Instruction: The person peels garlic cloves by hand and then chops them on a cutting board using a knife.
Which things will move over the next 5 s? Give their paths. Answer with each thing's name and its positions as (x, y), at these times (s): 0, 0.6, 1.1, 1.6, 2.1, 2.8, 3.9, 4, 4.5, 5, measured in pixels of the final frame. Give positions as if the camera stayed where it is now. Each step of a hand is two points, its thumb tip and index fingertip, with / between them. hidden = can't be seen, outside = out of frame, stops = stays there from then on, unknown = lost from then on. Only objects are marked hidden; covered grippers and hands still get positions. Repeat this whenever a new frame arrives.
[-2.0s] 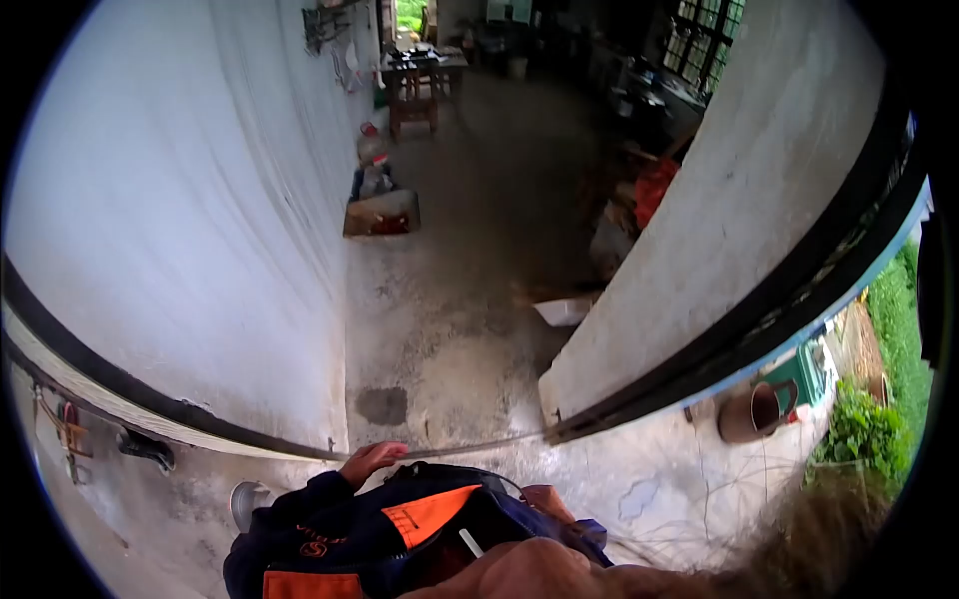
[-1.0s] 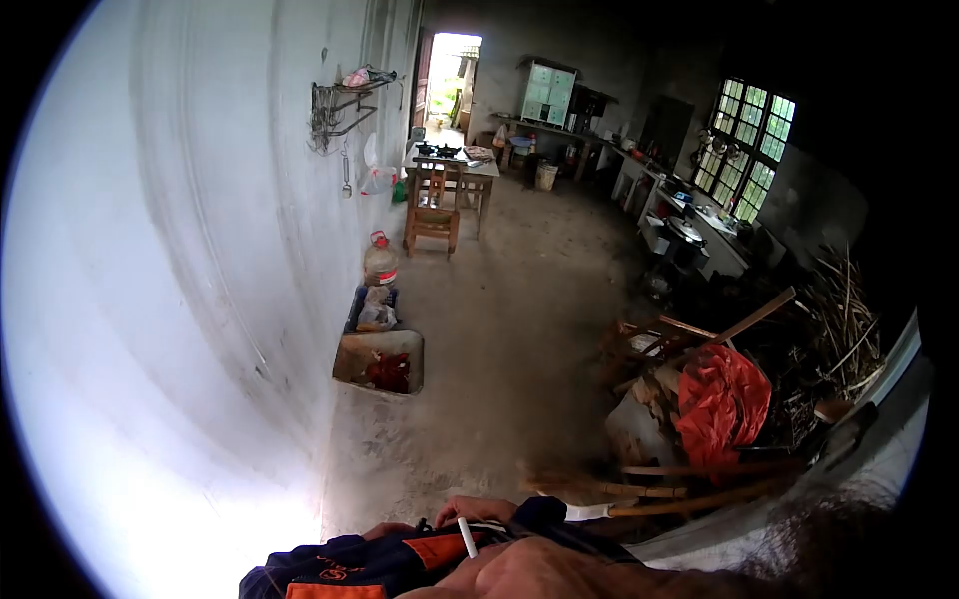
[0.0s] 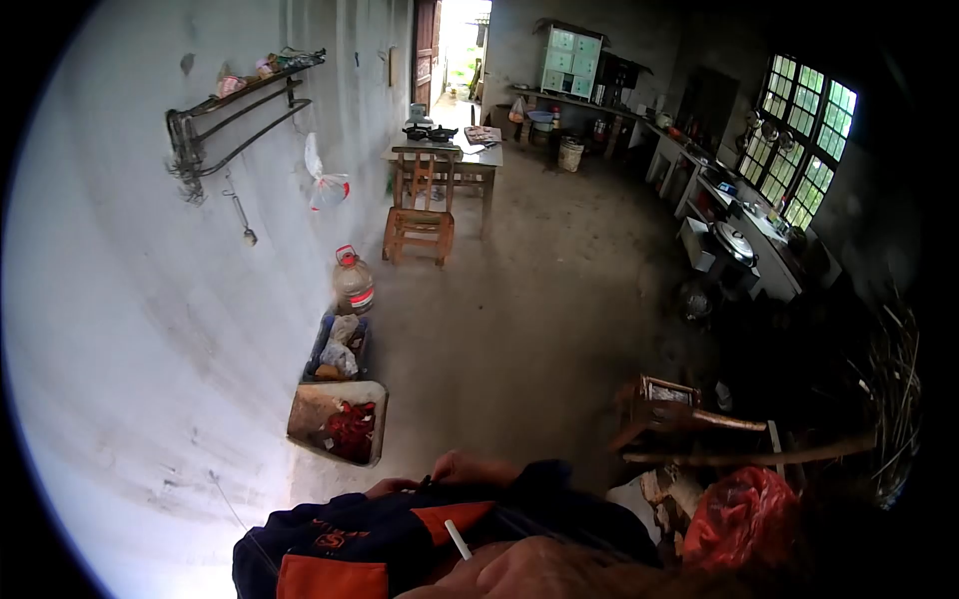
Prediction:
small handful of garlic cloves: hidden hidden hidden hidden (483, 136) (483, 136) (483, 128) (485, 125) (496, 112) (501, 107)
left hand: (413, 497)/(421, 488) (427, 357)/(432, 359) (440, 275)/(442, 278) (471, 198)/(472, 200) (511, 157)/(512, 158) (484, 137)/(482, 136) (482, 128)/(481, 128) (484, 125)/(484, 125) (496, 113)/(496, 113) (498, 109)/(498, 109)
right hand: (437, 486)/(432, 483) (500, 326)/(491, 318) (530, 276)/(528, 281) (557, 241)/(558, 245) (576, 210)/(577, 213) (564, 156)/(563, 159) (521, 130)/(520, 133) (513, 127)/(511, 130) (500, 112)/(497, 112) (500, 105)/(499, 106)

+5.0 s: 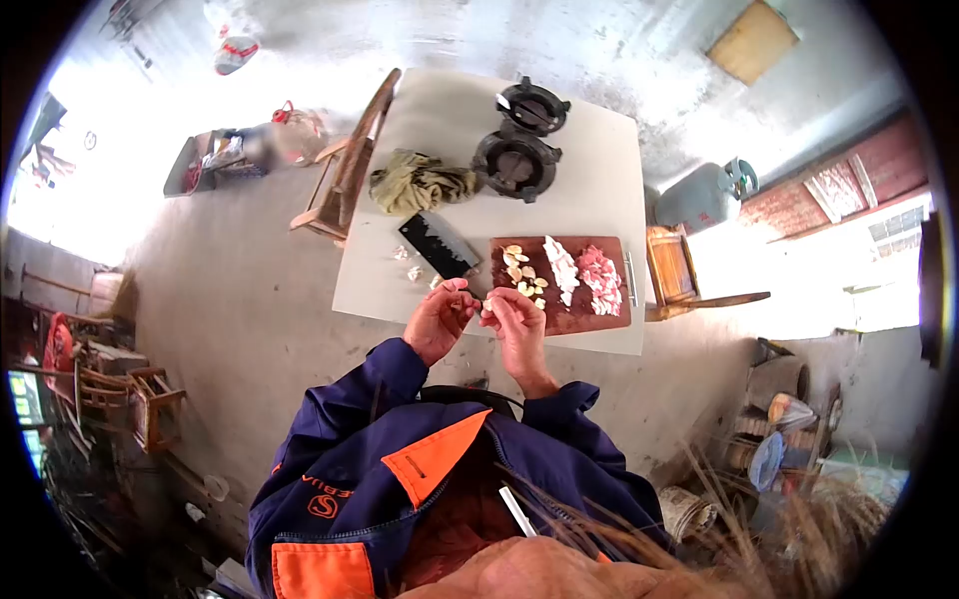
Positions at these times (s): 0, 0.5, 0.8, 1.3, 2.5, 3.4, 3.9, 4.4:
small handful of garlic cloves: (485, 305) (264, 312) (178, 340) (126, 322) (62, 282) hidden hidden hidden
left hand: (458, 290)/(462, 286) (259, 314)/(267, 311) (174, 344)/(185, 346) (127, 326)/(133, 327) (62, 286)/(64, 285) (47, 239)/(49, 238) (51, 226)/(52, 226) (53, 194)/(53, 195)
right hand: (495, 301)/(491, 294) (266, 307)/(266, 303) (185, 339)/(177, 334) (134, 324)/(127, 323) (63, 273)/(63, 276) (46, 236)/(47, 238) (47, 223)/(48, 226) (52, 190)/(53, 194)

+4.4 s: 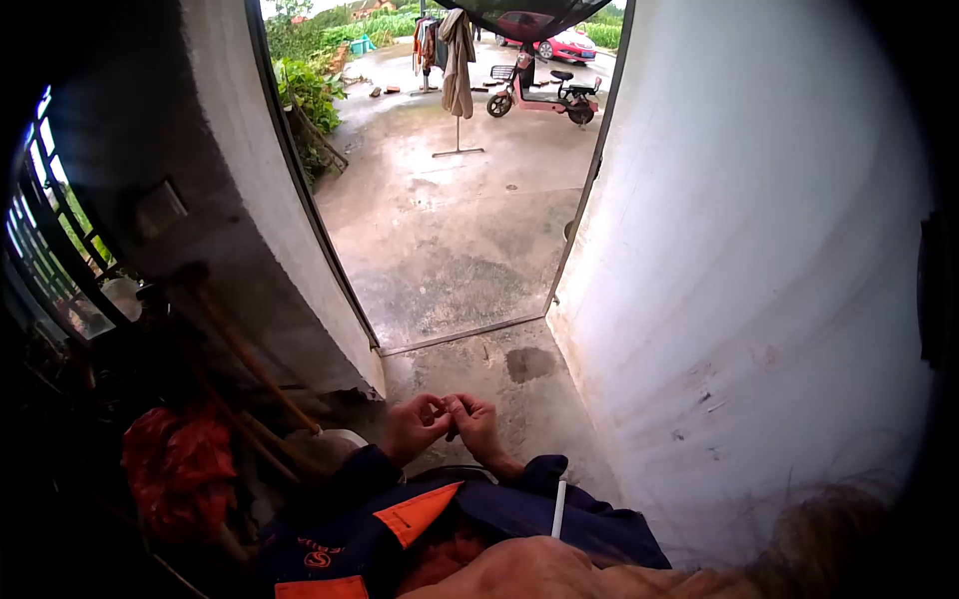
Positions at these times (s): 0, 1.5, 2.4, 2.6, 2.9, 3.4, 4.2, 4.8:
left hand: (443, 412)/(440, 409) (448, 139)/(447, 141) (452, 122)/(452, 125) (450, 116)/(452, 118) (448, 117)/(452, 119) (451, 122)/(460, 122) (460, 119)/(462, 125) (452, 122)/(454, 125)
right hand: (452, 397)/(441, 405) (452, 137)/(451, 141) (457, 128)/(457, 130) stops

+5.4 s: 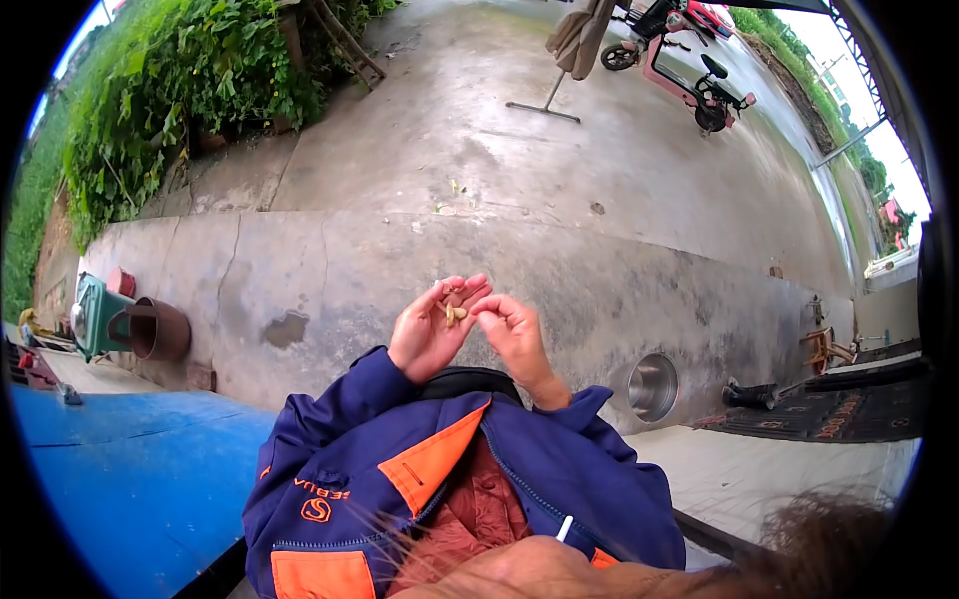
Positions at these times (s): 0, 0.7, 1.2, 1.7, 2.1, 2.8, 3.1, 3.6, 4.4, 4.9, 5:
small handful of garlic cloves: (456, 314) (550, 153) (583, 111) (588, 90) (572, 83) (576, 85) (589, 90) (583, 85) (573, 84) (550, 61) (547, 61)
left hand: (441, 283)/(462, 280) (527, 139)/(533, 145) (577, 106)/(580, 110) (584, 90)/(584, 98) (568, 84)/(565, 87) (570, 84)/(570, 89) (582, 81)/(588, 90) (579, 80)/(582, 85) (570, 78)/(569, 79) (547, 56)/(556, 65) (542, 57)/(553, 65)
right hand: (478, 318)/(475, 311) (542, 150)/(540, 149) (589, 113)/(585, 111) (592, 91)/(595, 88) (577, 82)/(577, 85) (581, 85)/(578, 85) (585, 89)/(591, 84) (587, 89)/(590, 87) (575, 90)/(574, 89) (570, 72)/(567, 81) (563, 68)/(559, 77)

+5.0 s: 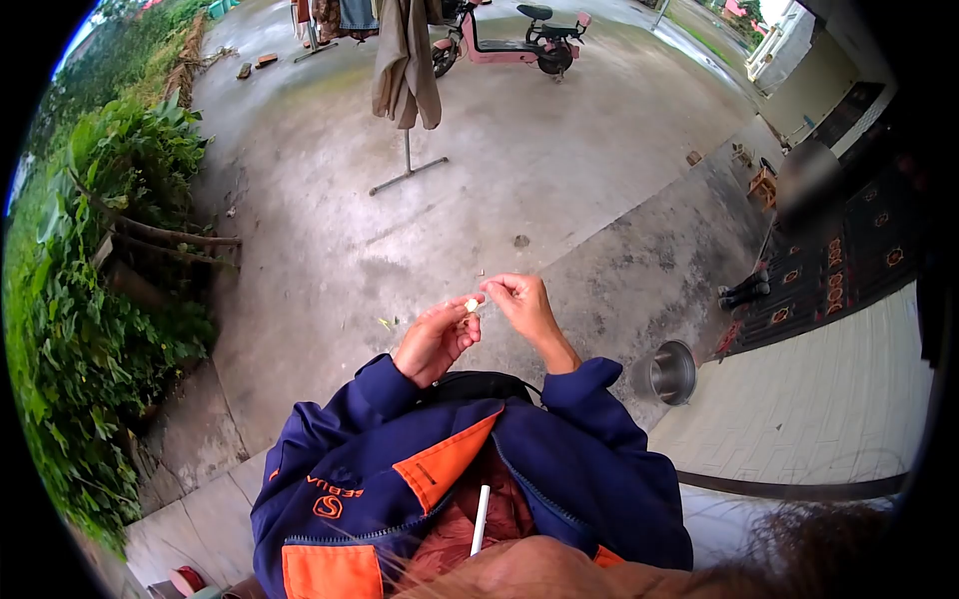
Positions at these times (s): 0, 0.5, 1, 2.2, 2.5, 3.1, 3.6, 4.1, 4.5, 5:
small handful of garlic cloves: (472, 305) (513, 315) (481, 306) hidden hidden hidden (431, 276) (430, 284) (435, 293) (463, 292)
left hand: (463, 305)/(482, 303) (447, 292)/(468, 284) (472, 300)/(489, 293) (465, 310)/(469, 315) (397, 320)/(402, 322) (308, 262)/(330, 263) (359, 234)/(370, 228) (425, 286)/(428, 294) (432, 291)/(433, 302) (457, 291)/(458, 304)
right hand: (489, 281)/(488, 289) (518, 296)/(509, 301) (485, 323)/(486, 315) (469, 320)/(475, 323) (415, 339)/(421, 341) (404, 282)/(397, 290) (443, 269)/(436, 276) (439, 278)/(434, 286) (441, 286)/(436, 294) (467, 290)/(461, 296)

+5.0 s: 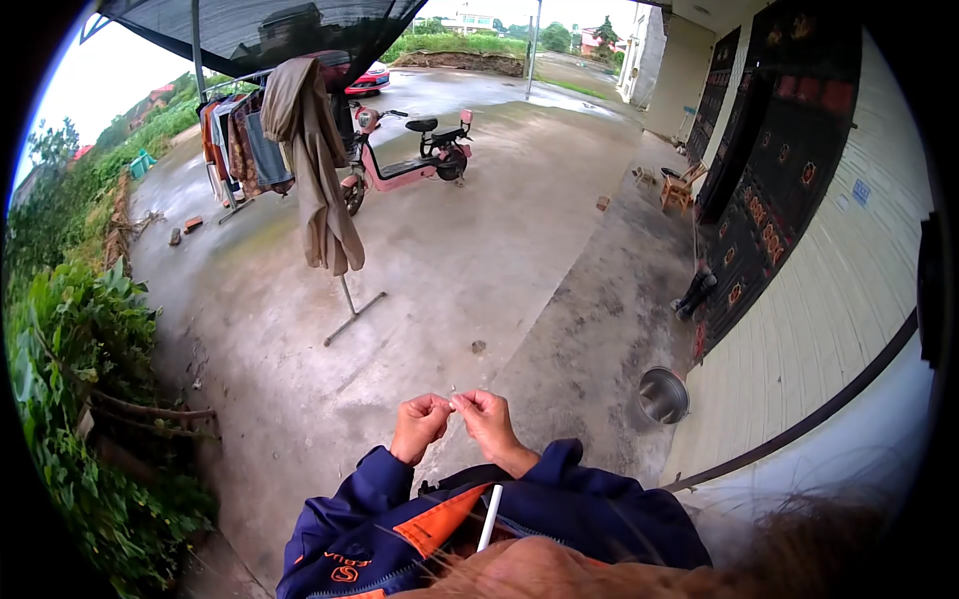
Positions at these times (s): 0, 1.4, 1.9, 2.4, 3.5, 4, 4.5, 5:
small handful of garlic cloves: (453, 401) (515, 374) (506, 372) hidden hidden (596, 367) (639, 389) (699, 495)
left hand: (447, 402)/(451, 412) (500, 380)/(513, 381) (499, 372)/(504, 380) (498, 374)/(500, 383) (392, 332)/(399, 326) (367, 381)/(363, 384) (442, 328)/(428, 327) (652, 412)/(660, 406)
right hand: (455, 399)/(452, 405) (524, 369)/(513, 375) (511, 375)/(508, 377) (514, 374)/(511, 379) (581, 356)/(580, 355) (598, 358)/(588, 354) (651, 378)/(633, 363) (710, 481)/(707, 469)

